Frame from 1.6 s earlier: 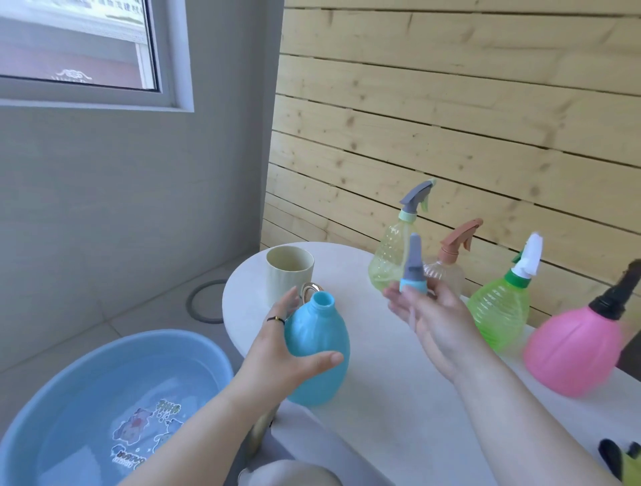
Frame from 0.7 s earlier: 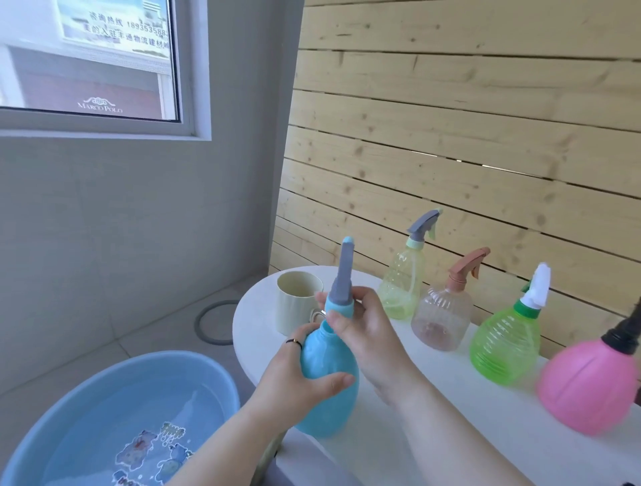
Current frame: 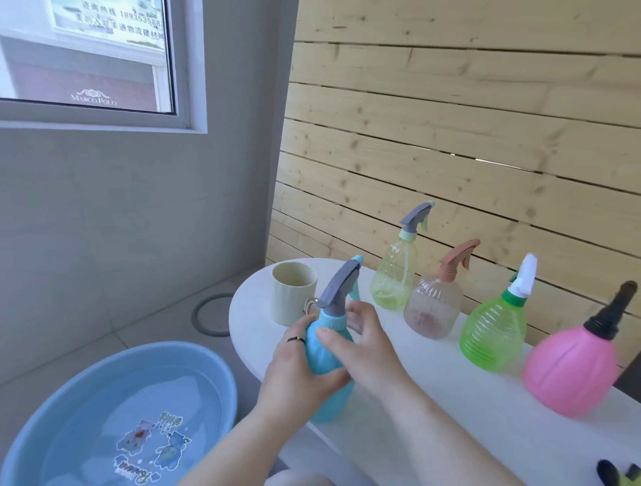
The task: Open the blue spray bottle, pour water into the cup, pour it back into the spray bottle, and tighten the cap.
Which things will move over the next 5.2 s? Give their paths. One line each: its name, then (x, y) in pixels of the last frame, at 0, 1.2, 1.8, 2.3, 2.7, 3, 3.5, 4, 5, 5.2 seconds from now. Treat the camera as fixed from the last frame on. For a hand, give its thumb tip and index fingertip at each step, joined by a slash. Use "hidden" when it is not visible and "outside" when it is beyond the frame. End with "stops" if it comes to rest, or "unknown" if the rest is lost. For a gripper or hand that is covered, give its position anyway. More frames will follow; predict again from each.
blue spray bottle: (329, 367) (346, 374) (356, 369) (356, 371) (351, 376) (367, 369) (372, 370) (378, 374) stops
gray and blue spray head: (340, 289) (372, 299) (386, 267) (372, 294) (377, 293) (392, 290) (399, 299) (409, 304) (391, 310) (378, 305)
left hand: (355, 367)/(322, 310) (382, 407)/(330, 318) (372, 401)/(340, 323) (371, 399)/(338, 322) (359, 388)/(337, 307) (373, 376)/(347, 329) (396, 382)/(359, 312) (399, 393)/(361, 317) (382, 404)/(379, 331) (378, 406)/(377, 339)
right hand: (312, 326)/(332, 301) (336, 319)/(357, 314) (370, 298)/(356, 278) (349, 321)/(345, 312) (339, 318)/(353, 315) (361, 314)/(370, 312) (359, 314)/(382, 309) (362, 317)/(379, 321) (396, 359)/(386, 303) (369, 332)/(364, 316)

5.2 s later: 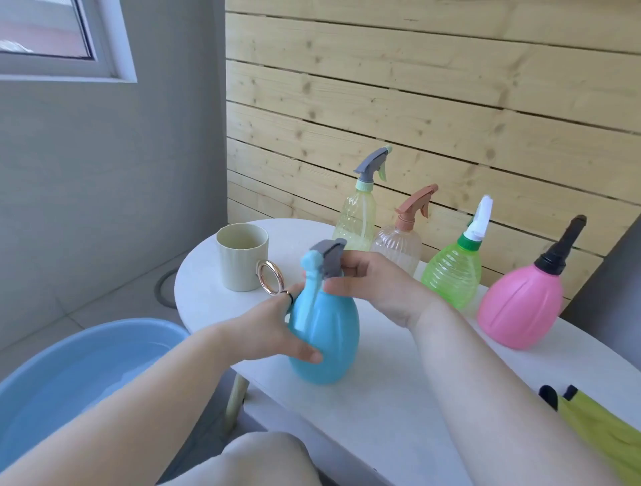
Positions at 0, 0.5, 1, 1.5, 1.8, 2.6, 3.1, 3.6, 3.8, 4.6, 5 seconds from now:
blue spray bottle: (324, 335) (331, 338) (340, 338) (320, 321) (335, 327) (335, 327) (335, 327) (338, 327) (336, 325) (334, 319) (342, 254)
gray and blue spray head: (324, 261) (338, 251) (358, 255) (358, 255) (363, 256) (356, 261) (338, 247) (351, 247) (353, 246) (355, 243) (371, 178)
left hand: (327, 365)/(329, 297) (335, 363)/(331, 289) (350, 358)/(335, 281) (349, 322)/(321, 284) (343, 349)/(312, 272) (345, 349)/(335, 283) (345, 344)/(332, 281) (346, 344)/(330, 279) (350, 340)/(323, 274) (329, 349)/(316, 284) (240, 287)/(236, 271)
right hand: (315, 290)/(309, 274) (329, 294)/(314, 281) (305, 299)/(303, 284) (332, 260)/(336, 274) (328, 278)/(324, 273) (334, 289)/(329, 266) (334, 279)/(334, 264) (324, 283)/(324, 266) (325, 271)/(330, 268) (311, 330)/(348, 276) (322, 258)/(357, 221)

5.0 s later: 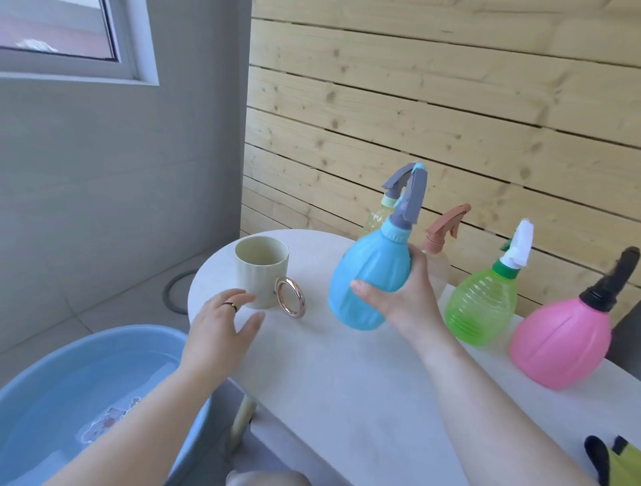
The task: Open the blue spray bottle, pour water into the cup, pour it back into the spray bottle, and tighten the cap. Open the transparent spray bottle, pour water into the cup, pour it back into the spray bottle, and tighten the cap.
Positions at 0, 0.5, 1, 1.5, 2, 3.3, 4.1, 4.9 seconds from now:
blue spray bottle: (371, 278) (320, 238) stops
gray and blue spray head: (410, 198) (334, 178) stops
transparent yellow-green spray bottle: (376, 225) (376, 225) (376, 225) (376, 225) (375, 247) (350, 386) (357, 380) (331, 338)
gray and pale green spray head: (398, 181) (398, 181) (398, 181) (398, 181) (401, 182) (361, 268) (364, 241) (367, 235)
left hand: (259, 306)/(255, 288) (250, 316)/(242, 295) (250, 316)/(242, 300) (253, 313)/(244, 294) (248, 316)/(242, 291) (382, 410)/(343, 311) (396, 401)/(364, 333) (359, 354)/(304, 270)
right hand: (350, 282)/(389, 243) (301, 228)/(330, 212) (299, 229)/(335, 210) (373, 214)/(404, 195) (376, 200)/(393, 202) (309, 303)/(323, 325) (375, 290)/(330, 262) (321, 268)/(344, 265)

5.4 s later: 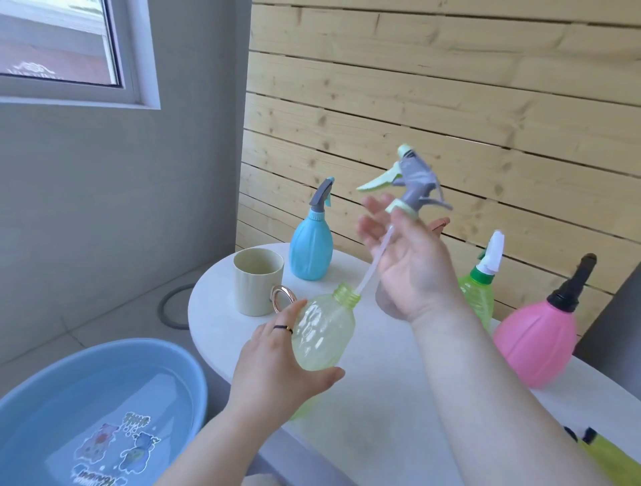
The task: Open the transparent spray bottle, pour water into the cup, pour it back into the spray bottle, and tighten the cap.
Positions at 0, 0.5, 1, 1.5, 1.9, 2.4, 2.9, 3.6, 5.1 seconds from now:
transparent yellow-green spray bottle: (319, 343) (286, 333) (271, 336) (246, 332) (183, 342) (113, 327) outside outside (6, 451)
gray and pale green spray head: (414, 182) (393, 212) (329, 330) (326, 326) (326, 326) (326, 326) hidden hidden hidden
cream cup with gold ring handle: (258, 281) (258, 281) (258, 281) (258, 281) (258, 281) (245, 278) (83, 335) (118, 393) (92, 397)
left hand: (343, 357)/(303, 281) (313, 346)/(272, 279) (297, 351)/(255, 283) (269, 343)/(229, 279) (206, 353)/(173, 296) (135, 324)/(93, 290) outside outside (21, 447)/outside
right hand: (387, 205)/(383, 197) (393, 245)/(388, 219) (337, 339)/(338, 316) (325, 313)/(341, 285) (286, 289)/(283, 287) (268, 288)/(267, 299) (116, 336)/(111, 349) (133, 437)/(135, 428) (117, 397)/(122, 408)

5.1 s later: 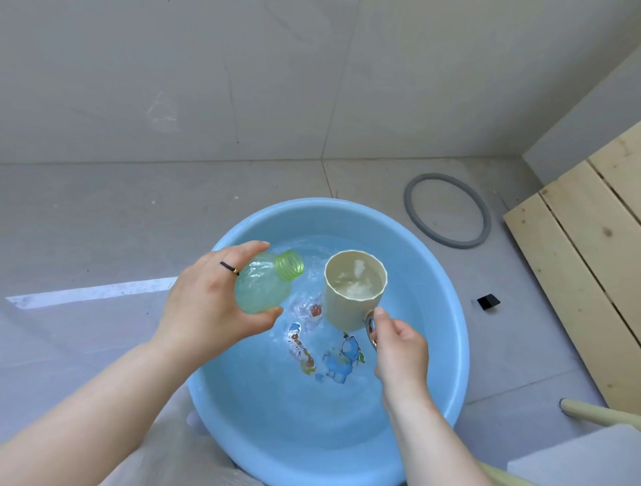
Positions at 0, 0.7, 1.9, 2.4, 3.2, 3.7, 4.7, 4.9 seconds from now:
transparent yellow-green spray bottle: (260, 285) (267, 270) (269, 271) (270, 274) stops
cream cup with gold ring handle: (354, 290) (339, 230) (337, 226) (337, 224) stops
left hand: (278, 307)/(270, 239) (288, 288)/(261, 235) (289, 284)/(268, 229) (291, 287)/(272, 231) stops
right hand: (373, 308)/(378, 334) (376, 257)/(382, 302) (380, 254)/(408, 306) (384, 261)/(408, 304) (383, 262)/(403, 301) (386, 259)/(398, 295) stops

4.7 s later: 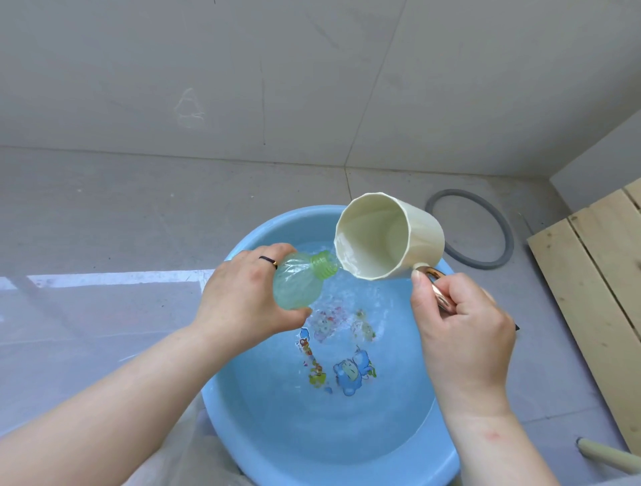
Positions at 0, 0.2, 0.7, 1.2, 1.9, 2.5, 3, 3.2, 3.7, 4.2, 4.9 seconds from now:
cream cup with gold ring handle: (388, 236) (387, 239) (386, 239) (384, 239) (384, 237) (385, 235) (385, 232) (384, 228) (380, 226) (401, 250) (381, 340)
left hand: (314, 297)/(301, 237) (314, 297)/(301, 237) (314, 300)/(302, 239) (315, 299)/(303, 239) (313, 297)/(300, 237) (315, 298)/(301, 238) (315, 298)/(303, 241) (315, 298)/(302, 239) (314, 298)/(299, 237) (310, 301)/(296, 241) (312, 313)/(303, 250)
right hand: (421, 273)/(431, 313) (420, 274)/(430, 313) (418, 274)/(430, 313) (417, 273)/(429, 313) (415, 271)/(426, 311) (414, 273)/(424, 310) (414, 270)/(423, 314) (413, 273)/(419, 314) (410, 273)/(415, 315) (406, 301)/(413, 330) (376, 413)/(393, 397)

